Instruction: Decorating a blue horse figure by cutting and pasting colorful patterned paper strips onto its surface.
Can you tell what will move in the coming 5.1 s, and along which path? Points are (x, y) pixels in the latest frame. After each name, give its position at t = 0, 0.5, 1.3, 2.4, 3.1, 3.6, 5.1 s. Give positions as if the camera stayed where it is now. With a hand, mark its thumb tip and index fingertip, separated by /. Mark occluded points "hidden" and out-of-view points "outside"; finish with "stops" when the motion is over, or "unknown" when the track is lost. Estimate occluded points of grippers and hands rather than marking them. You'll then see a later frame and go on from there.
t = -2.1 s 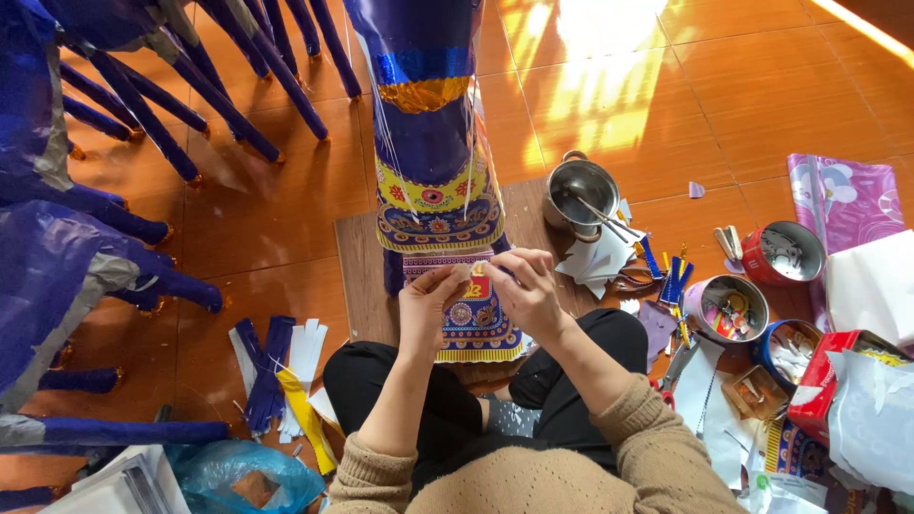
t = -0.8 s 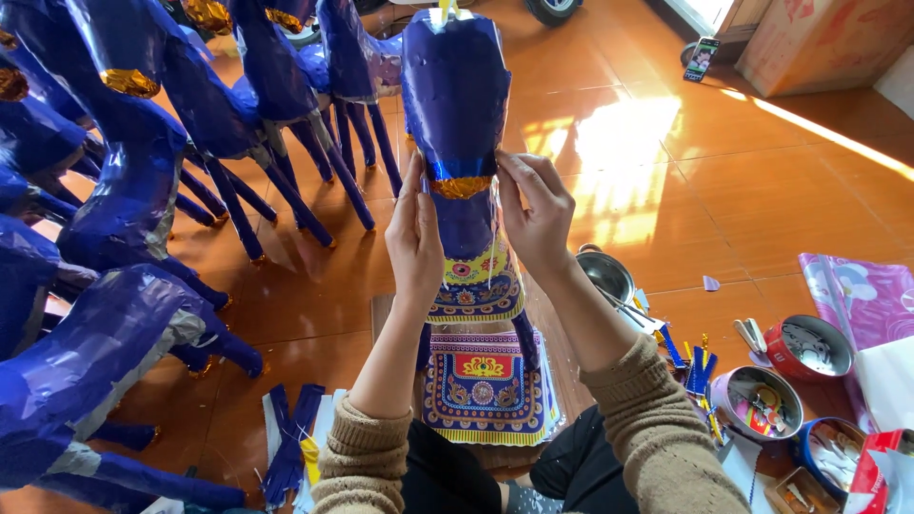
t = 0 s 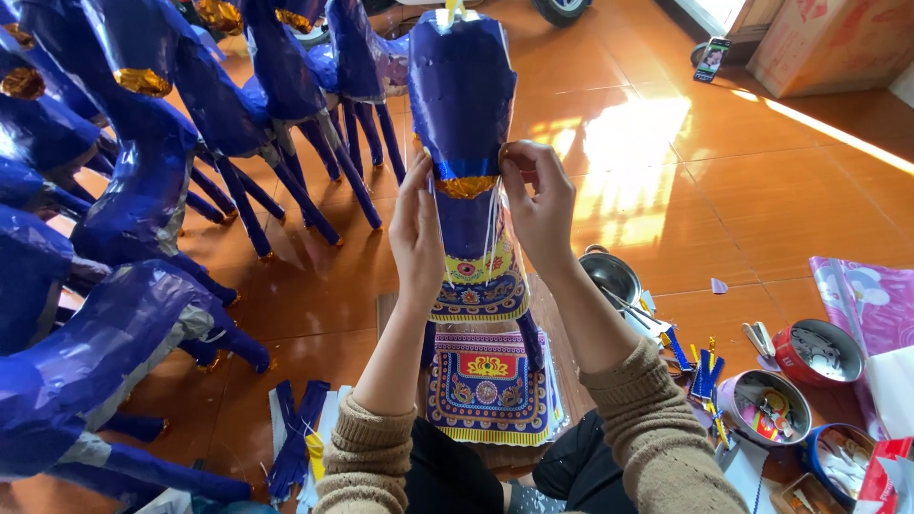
long dark glue stick: (617, 300) (617, 300) hidden (601, 297) (533, 229) (517, 233) (558, 91)
left hand: (423, 190)/(427, 155) (419, 192)/(429, 164) (363, 238)/(363, 220) (360, 298)/(366, 283) (479, 211)/(489, 178) (497, 197)/(495, 164) (393, 197)/(399, 162)
right hand: (506, 162)/(504, 148) (508, 153)/(510, 147) (578, 287)/(587, 281) (624, 320)/(621, 308) (556, 291)/(547, 275) (545, 285)/(524, 277) (520, 160)/(518, 164)

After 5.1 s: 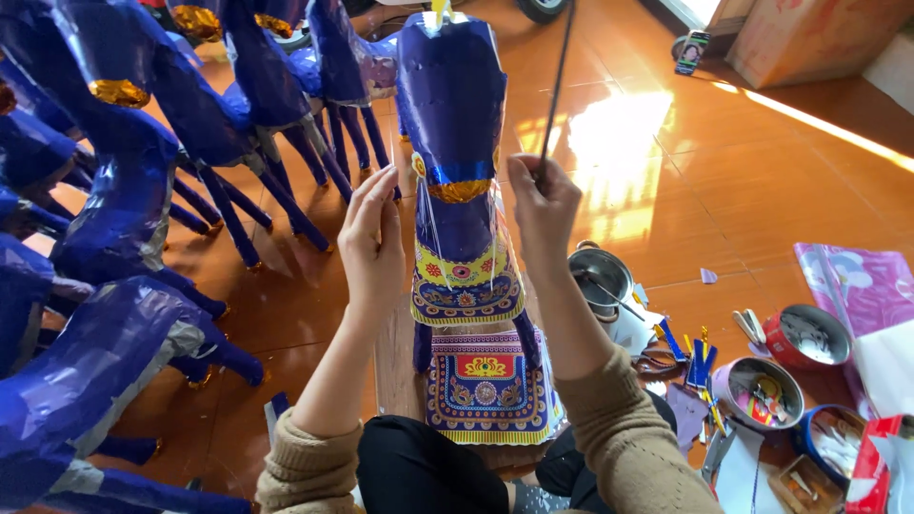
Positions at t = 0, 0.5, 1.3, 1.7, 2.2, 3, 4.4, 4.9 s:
long dark glue stick: (556, 93) (545, 97) (452, 234) (452, 228) (461, 292) (561, 157) (598, 235) (591, 248)
left hand: (391, 205)/(396, 169) (409, 187)/(413, 160) (407, 152)/(393, 141) (431, 152)/(400, 136) (423, 153)/(409, 139) (406, 195)/(402, 159) (181, 269)/(133, 225) (209, 279)/(208, 268)
right hand: (516, 162)/(514, 165) (505, 167)/(502, 165) (472, 296)/(460, 282) (469, 290)/(460, 277) (484, 349)/(474, 336) (518, 223)/(514, 198) (604, 288)/(606, 267) (601, 294)/(597, 282)

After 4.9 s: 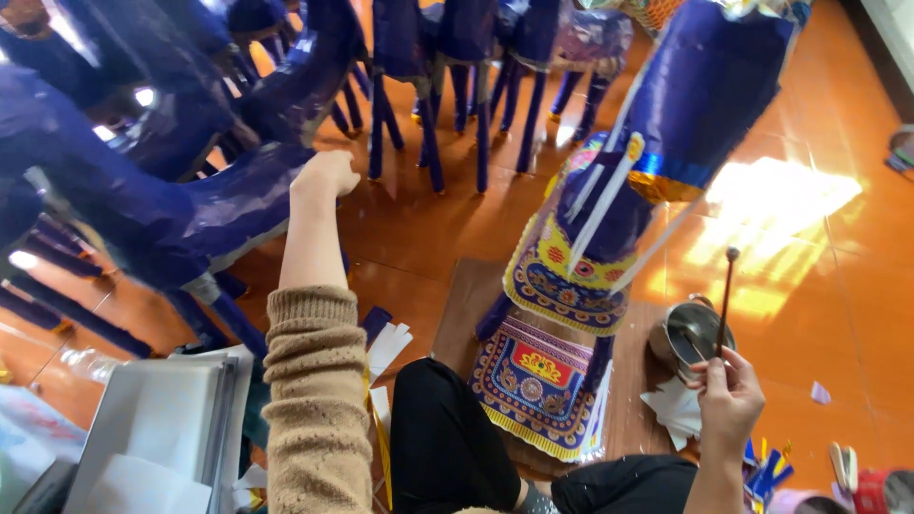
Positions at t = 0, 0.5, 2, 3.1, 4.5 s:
long dark glue stick: (724, 310) (684, 328) (680, 346) stops
left hand: (348, 177)/(349, 167) (448, 321)/(449, 310) (473, 355)/(472, 351) (541, 466)/(538, 463) outside
right hand: (715, 362)/(716, 348) (681, 374)/(688, 358) (695, 346)/(687, 342) outside (875, 504)/(895, 490)

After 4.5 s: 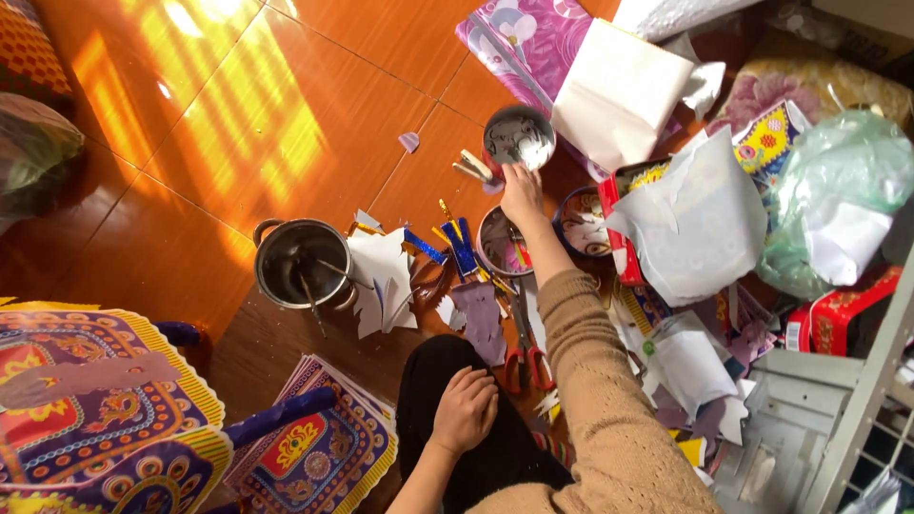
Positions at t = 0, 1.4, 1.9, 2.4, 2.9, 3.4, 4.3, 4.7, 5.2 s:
black and white paper eye: hidden (512, 189) (521, 167) (452, 344) outside outside outside outside (376, 463)
left hand: (494, 395)/(496, 390) (482, 417)/(481, 417) (496, 429)/(498, 426) outside/(398, 507) outside outside outside outside outside
right hand: (511, 190)/(504, 166) (519, 169)/(516, 168) (525, 156)/(525, 159) (415, 344)/(415, 340) outside outside outside outside (376, 458)/(383, 461)

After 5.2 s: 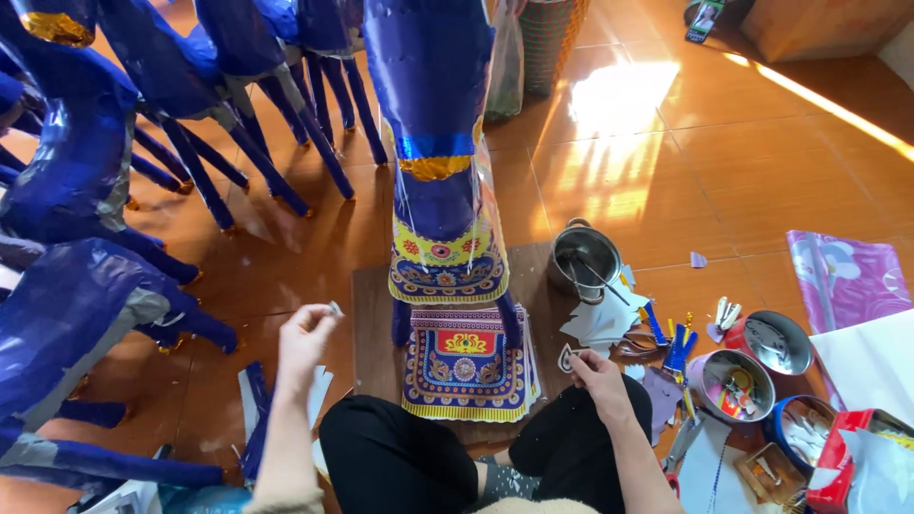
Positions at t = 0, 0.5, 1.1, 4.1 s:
black and white paper eye: (334, 310) (256, 237) (244, 139) (352, 397)
left hand: (338, 317)/(337, 314) (258, 242)/(257, 241) (227, 149)/(237, 149) (349, 393)/(343, 390)
right hand: (570, 355)/(570, 362) (563, 361)/(559, 367) (569, 365)/(563, 368) (722, 357)/(722, 350)

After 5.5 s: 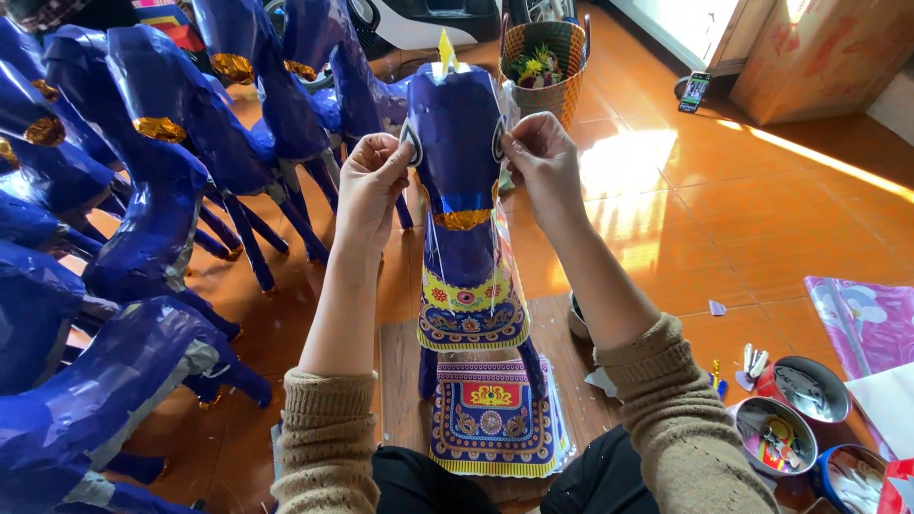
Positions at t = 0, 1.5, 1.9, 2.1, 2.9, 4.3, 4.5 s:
left hand: (411, 145)/(398, 148) (394, 173)/(413, 130) (395, 197)/(411, 153) (400, 194)/(415, 150) (421, 353)/(427, 351) (479, 427)/(480, 438) (489, 440)/(487, 428)
right hand: (503, 137)/(515, 137) (490, 139)/(489, 121) (504, 171)/(491, 148) (498, 173)/(486, 147) (515, 339)/(507, 340) (502, 425)/(498, 436) (504, 423)/(500, 434)

